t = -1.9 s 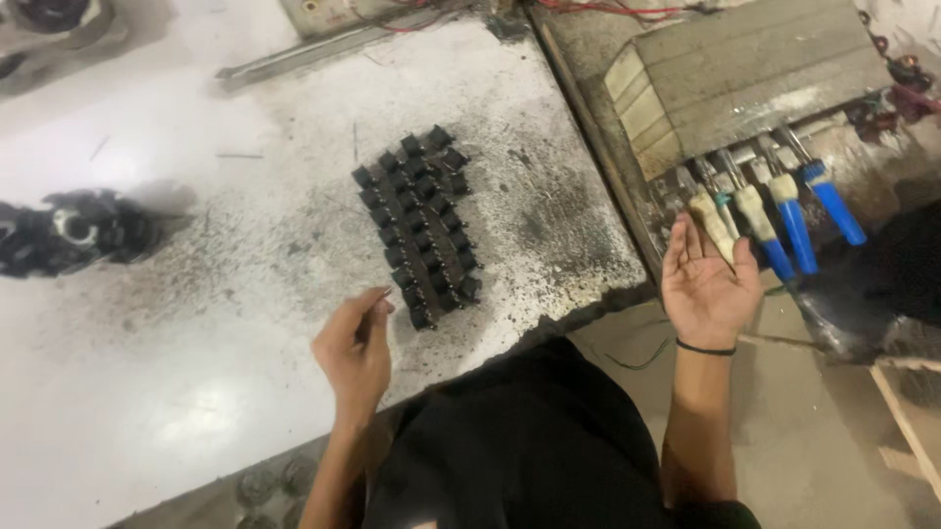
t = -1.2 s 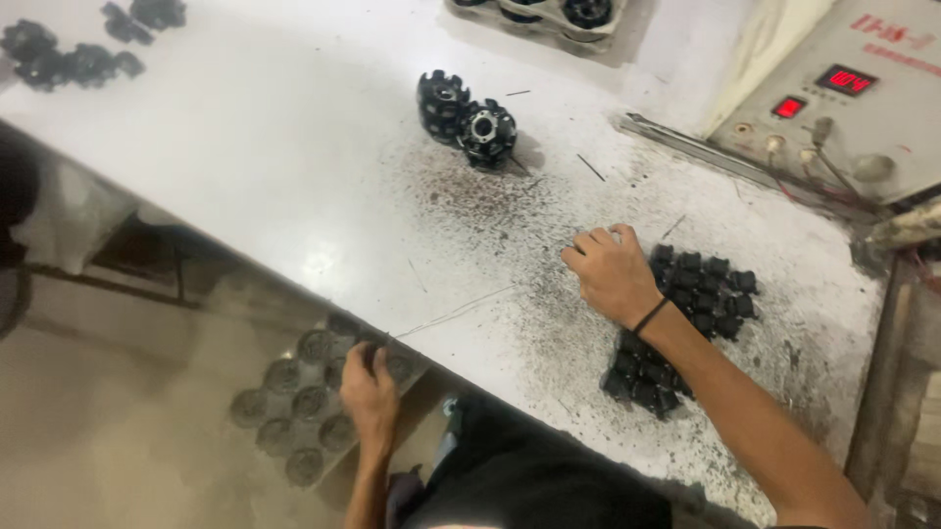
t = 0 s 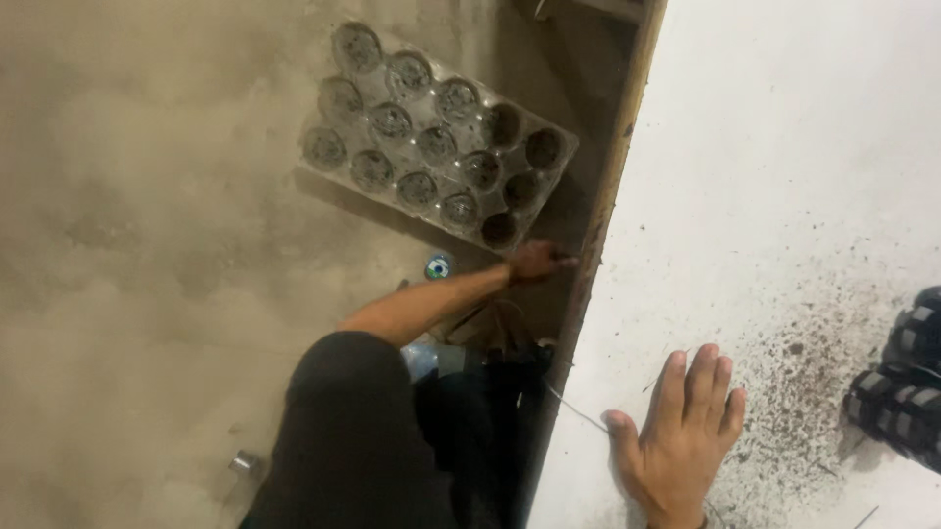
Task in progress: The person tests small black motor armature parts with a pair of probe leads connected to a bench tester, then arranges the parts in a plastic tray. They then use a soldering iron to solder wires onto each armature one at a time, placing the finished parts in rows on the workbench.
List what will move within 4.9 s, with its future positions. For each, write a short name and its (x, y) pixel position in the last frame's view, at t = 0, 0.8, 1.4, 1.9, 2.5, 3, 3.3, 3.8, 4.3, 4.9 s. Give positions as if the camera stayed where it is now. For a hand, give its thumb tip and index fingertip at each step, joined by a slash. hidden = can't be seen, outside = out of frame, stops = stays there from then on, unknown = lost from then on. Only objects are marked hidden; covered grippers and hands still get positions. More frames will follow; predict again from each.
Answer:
clear plastic tray: (434, 140) (427, 107) (421, 76) (555, 9) (655, 465) (611, 352) (647, 368) (686, 413) (705, 440) (714, 480)
bunch of small black bobbins: hidden hidden hidden hidden hidden hidden hidden outside outside (655, 513)
black round armature: (897, 411) (897, 411) (940, 410) outside outside stops
left hand: (576, 264)/(569, 256) (506, 270)/(498, 263) (381, 61)/(382, 89) (460, 233)/(463, 204) outside (758, 397)/(799, 398) (778, 391)/(833, 401) (791, 411)/(838, 417) (797, 419)/(842, 424) (800, 426)/(846, 427)
right hand: (614, 408)/(679, 355) (599, 407)/(635, 385) (826, 376)/outside (876, 302)/outside outside/(693, 513) outside outside outside/(612, 523) outside/(722, 509) (610, 505)/(634, 494)

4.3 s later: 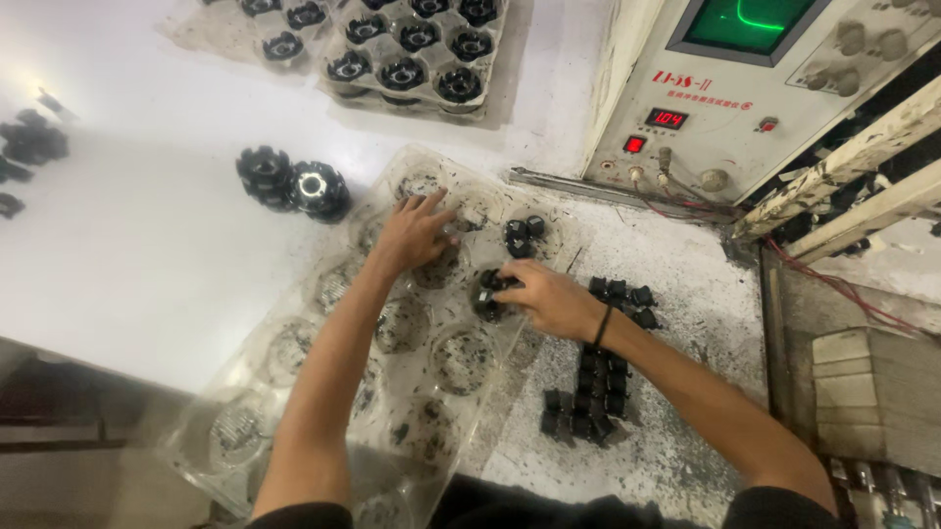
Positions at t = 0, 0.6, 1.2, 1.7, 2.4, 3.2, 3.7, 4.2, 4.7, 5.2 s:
bunch of small black bobbins: (557, 416) (478, 356) (470, 362) stops
bunch of small black bobbins: hidden (606, 292) (600, 310) (553, 261) (477, 211) stops
bunch of small black bobbins: hidden hidden hidden (591, 360) (592, 373) (445, 264) stops
bunch of small black bobbins: hidden hidden hidden hidden (592, 422) (579, 418) (445, 317) hidden hidden hidden
left hand: (454, 241)/(457, 215) (459, 239)/(459, 213) (458, 244)/(457, 215) (466, 246)/(465, 207) (469, 245)/(473, 197) (445, 203)/(443, 182) (446, 198)/(443, 183) (451, 203)/(444, 185) stops
right hand: (516, 303)/(494, 300) (491, 385)/(479, 366) (614, 318)/(579, 320) (557, 275)/(536, 268) (603, 393)/(573, 383) (599, 442)/(584, 428) (462, 333)/(438, 324) (478, 336)/(466, 335) (479, 350)/(473, 338) (462, 362)/(463, 355)

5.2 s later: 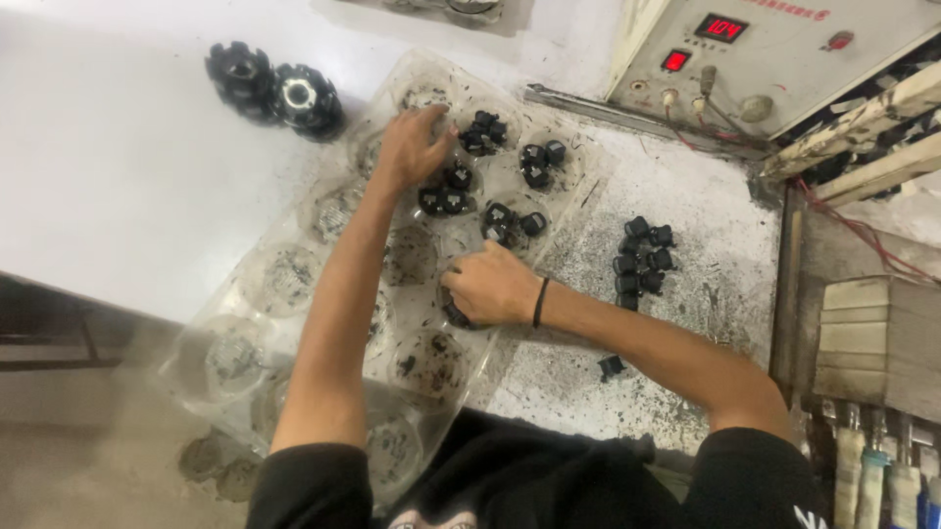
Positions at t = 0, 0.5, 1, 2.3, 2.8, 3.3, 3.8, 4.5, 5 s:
bunch of small black bobbins: (644, 235) (644, 235) (630, 241) (426, 94) stops
bunch of small black bobbins: (638, 276) (638, 276) (638, 276) (632, 260) (400, 133) (387, 152) stops
bunch of small black bobbins: hidden (625, 324) (625, 324) (625, 324) (625, 324) (625, 324) (636, 324) (336, 209) (332, 204)
small black bobbin: (610, 367) (610, 367) (610, 367) (610, 367) (610, 367) (610, 367) (626, 379) (509, 296) (428, 238)
left hand: (454, 129)/(443, 108) (457, 131)/(446, 104) (440, 114)/(431, 98) (431, 127)/(421, 98) (377, 149)/(357, 108) (402, 166)/(378, 121) (611, 420)/(638, 371) (604, 340)/(604, 323) (434, 258)/(424, 227)
right hand: (462, 296)/(464, 289) (602, 231)/(563, 241) (635, 249)/(607, 242) (645, 262)/(634, 244) (395, 144)/(395, 124) (641, 251)/(586, 234) (642, 344)/(614, 324) (346, 224)/(344, 195) (558, 143)/(563, 136)

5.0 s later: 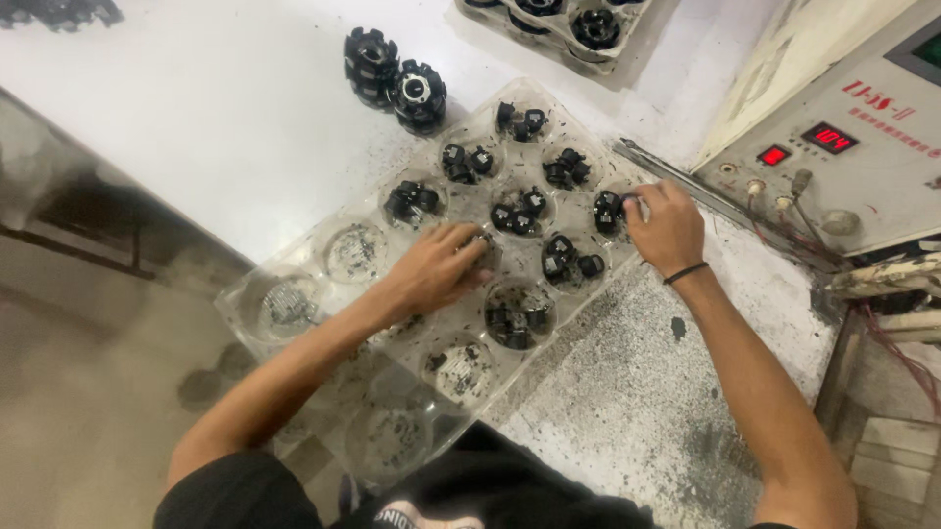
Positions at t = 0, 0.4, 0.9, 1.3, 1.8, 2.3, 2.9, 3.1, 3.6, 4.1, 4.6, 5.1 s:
clear plastic tray: (448, 279) (447, 286) (396, 282) outside outside outside outside stops
black round armature: hidden hidden hidden hidden hidden hidden hidden hidden (661, 271) (692, 316) (731, 300) (765, 267)
black round armature: hidden hidden hidden hidden hidden hidden hidden hidden (559, 188) (647, 375) (701, 361) (735, 313)
left hand: (483, 273)/(482, 242) (291, 348)/(285, 337) (189, 338)/(212, 244) outside outside outside (424, 51)/(387, 25) (470, 87)/(440, 55) (564, 216)/(562, 151) (635, 407)/(663, 345) (701, 328)/(714, 304) (745, 297)/(754, 276)
right hand: (629, 202)/(636, 197) (640, 197)/(662, 199) (723, 156)/(746, 165) outside outside outside (603, 237)/(610, 198) (529, 198)/(544, 137) (628, 291)/(651, 244) (690, 362)/(694, 339) (670, 388)/(696, 375) (707, 339)/(730, 331)

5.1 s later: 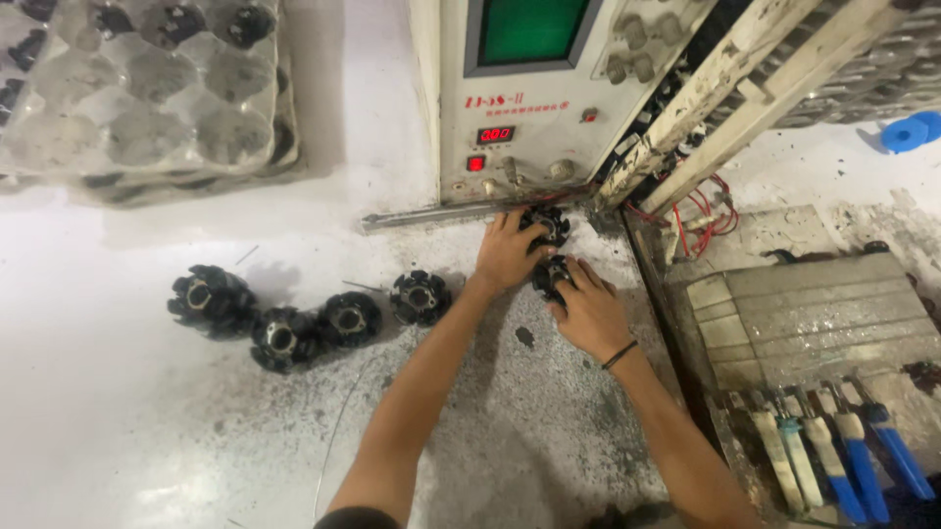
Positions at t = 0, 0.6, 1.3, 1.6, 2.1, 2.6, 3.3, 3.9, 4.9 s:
black round armature: (419, 297) (419, 297) (567, 384) (577, 371) (577, 352) (578, 348) stops
black round armature: hidden hidden (412, 299) (412, 299) (419, 296) (593, 442) (584, 396) (584, 401) (592, 396)
black round armature: (350, 319) (350, 319) (350, 319) (350, 319) (350, 319) (350, 319) (350, 319) (582, 481) (604, 477)
black round armature: (284, 339) (284, 339) (284, 339) (284, 339) (284, 339) (284, 339) (284, 339) (284, 339) (418, 339)
left hand: (552, 253)/(546, 231) (537, 256)/(535, 222) (561, 397)/(551, 346) (545, 311)/(543, 282) (441, 326)/(445, 276) (592, 483)/(585, 427) (461, 330)/(436, 294) (572, 526)/(559, 475) (436, 364)/(419, 316)
right hand: (552, 308)/(562, 288) (552, 305)/(558, 286) (537, 302)/(537, 278) (561, 410)/(566, 375) (563, 382)/(570, 347) (588, 386)/(576, 355) (572, 443)/(592, 405) (582, 439)/(585, 412) (523, 424)/(525, 391)

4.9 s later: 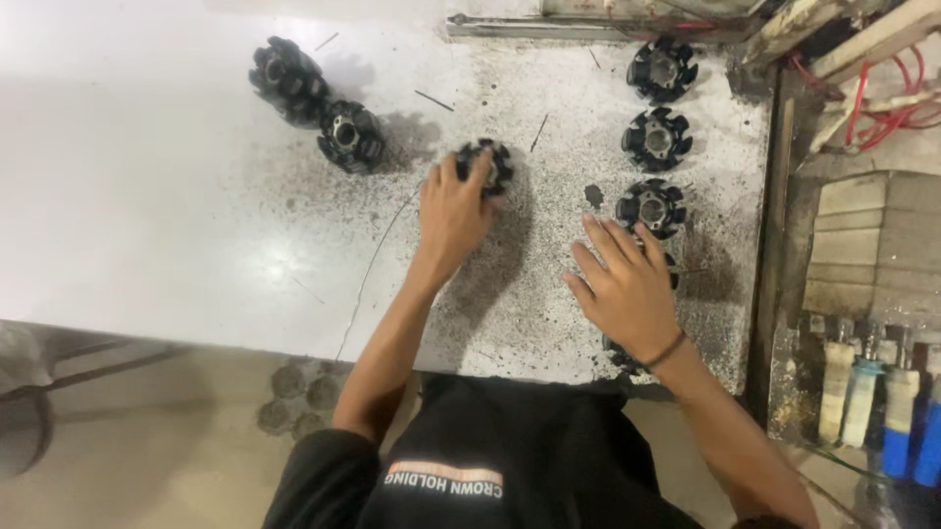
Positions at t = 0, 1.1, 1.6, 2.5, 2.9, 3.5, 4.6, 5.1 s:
black round armature: (484, 166) (586, 80) (592, 64) stops
black round armature: (350, 135) (574, 158) (587, 124) stops
black round armature: hidden (355, 136) (355, 136) (580, 209) (584, 193) stops
black round armature: hidden hidden hidden (387, 146) (409, 178) (578, 268) stops
black round armature: (284, 76) (284, 76) (284, 76) (284, 76) (284, 76) (284, 76) (490, 248) (575, 333)
left hand: (498, 201)/(492, 145) (585, 116)/(585, 84) (565, 84)/(561, 35) (570, 169)/(579, 134) (447, 146)/(407, 129) (559, 259)/(576, 224) (492, 286)/(498, 259) (563, 298)/(574, 266)
right hand: (567, 277)/(579, 247) (559, 188)/(580, 156) (574, 178)/(598, 144) (571, 247)/(587, 221) (573, 233)/(599, 199) (569, 300)/(579, 269) (566, 293)/(584, 265) (550, 358)/(576, 336)

